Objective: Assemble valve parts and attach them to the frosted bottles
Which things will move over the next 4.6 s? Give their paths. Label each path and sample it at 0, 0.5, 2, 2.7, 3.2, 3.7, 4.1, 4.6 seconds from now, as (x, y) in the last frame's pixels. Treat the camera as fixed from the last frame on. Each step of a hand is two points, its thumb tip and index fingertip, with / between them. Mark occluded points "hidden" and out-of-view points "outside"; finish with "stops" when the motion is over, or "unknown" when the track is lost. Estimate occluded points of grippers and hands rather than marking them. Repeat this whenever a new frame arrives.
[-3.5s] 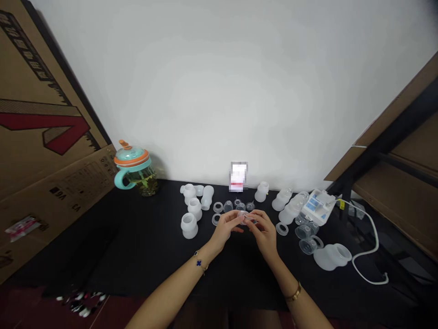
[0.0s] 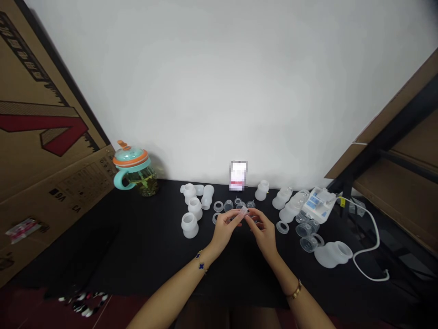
left hand: (245, 214)/(248, 213) (246, 217)/(247, 215) (245, 215)/(247, 212) (246, 217)/(249, 215) (245, 215)/(247, 213) (237, 207)/(238, 209) stops

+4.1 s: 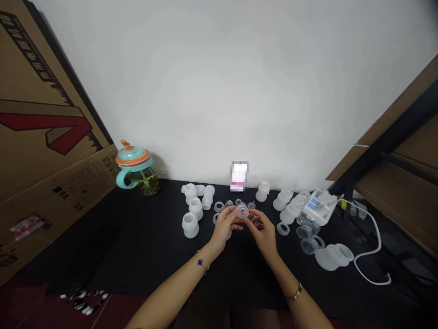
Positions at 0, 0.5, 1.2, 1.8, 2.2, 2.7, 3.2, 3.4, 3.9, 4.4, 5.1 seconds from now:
left hand: (239, 208)/(241, 209) (239, 209)/(241, 209) (238, 208)/(242, 214) (240, 210)/(242, 214) (241, 211)/(242, 212) (242, 212)/(243, 214) (241, 211)/(242, 214) (240, 210)/(243, 215) (242, 211)/(243, 208) (240, 213)/(241, 205) (221, 205)/(221, 195)
right hand: (246, 218)/(247, 211) (246, 219)/(247, 211) (245, 220)/(246, 211) (248, 218)/(248, 207) (248, 218)/(246, 210) (250, 217)/(249, 211) (247, 219)/(248, 209) (253, 214)/(252, 207) (257, 210)/(248, 213) (254, 213)/(251, 209) (255, 212)/(252, 208)

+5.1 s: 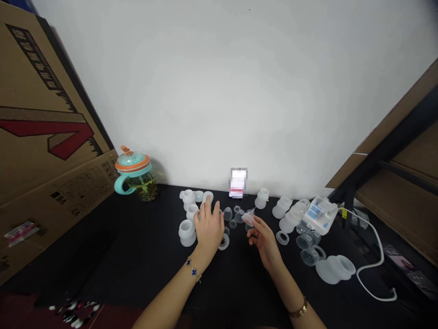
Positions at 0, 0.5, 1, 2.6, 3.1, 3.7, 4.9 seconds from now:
frosted bottle: (192, 214) (193, 215) (196, 217) (250, 230) (247, 229) (241, 226) (240, 226)
left hand: (219, 212)/(219, 202) (207, 217)/(215, 203) (209, 218)/(220, 207) (245, 244)/(260, 233) (248, 238)/(244, 213) (245, 233)/(237, 213) (245, 228)/(237, 212)
right hand: (253, 221)/(250, 216) (252, 220)/(249, 217) (252, 220)/(249, 216) (248, 225)/(241, 225) (248, 223)/(240, 226) (253, 219)/(246, 220) (258, 219)/(257, 213)

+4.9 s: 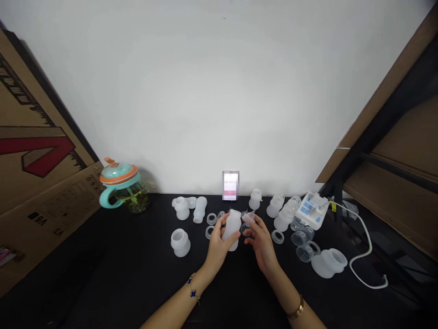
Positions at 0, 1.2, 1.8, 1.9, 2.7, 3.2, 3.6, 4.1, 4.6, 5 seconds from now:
frosted bottle: (232, 229) (237, 233) (238, 235) (237, 235) (241, 239) stops
left hand: (238, 231)/(230, 215) (237, 227)/(242, 228) (240, 229)/(243, 228) (241, 230)/(242, 228) (245, 234)/(248, 232) stops

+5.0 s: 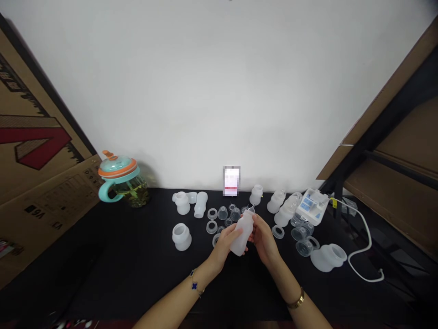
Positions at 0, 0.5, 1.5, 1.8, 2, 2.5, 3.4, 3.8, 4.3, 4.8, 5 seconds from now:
left hand: (244, 227)/(249, 229) (242, 226)/(249, 229) (238, 224)/(250, 234) (236, 223)/(250, 233) (236, 223)/(250, 234) (235, 223)/(250, 232) (235, 222)/(248, 236) (236, 222)/(249, 236) (237, 223)/(248, 237) stops

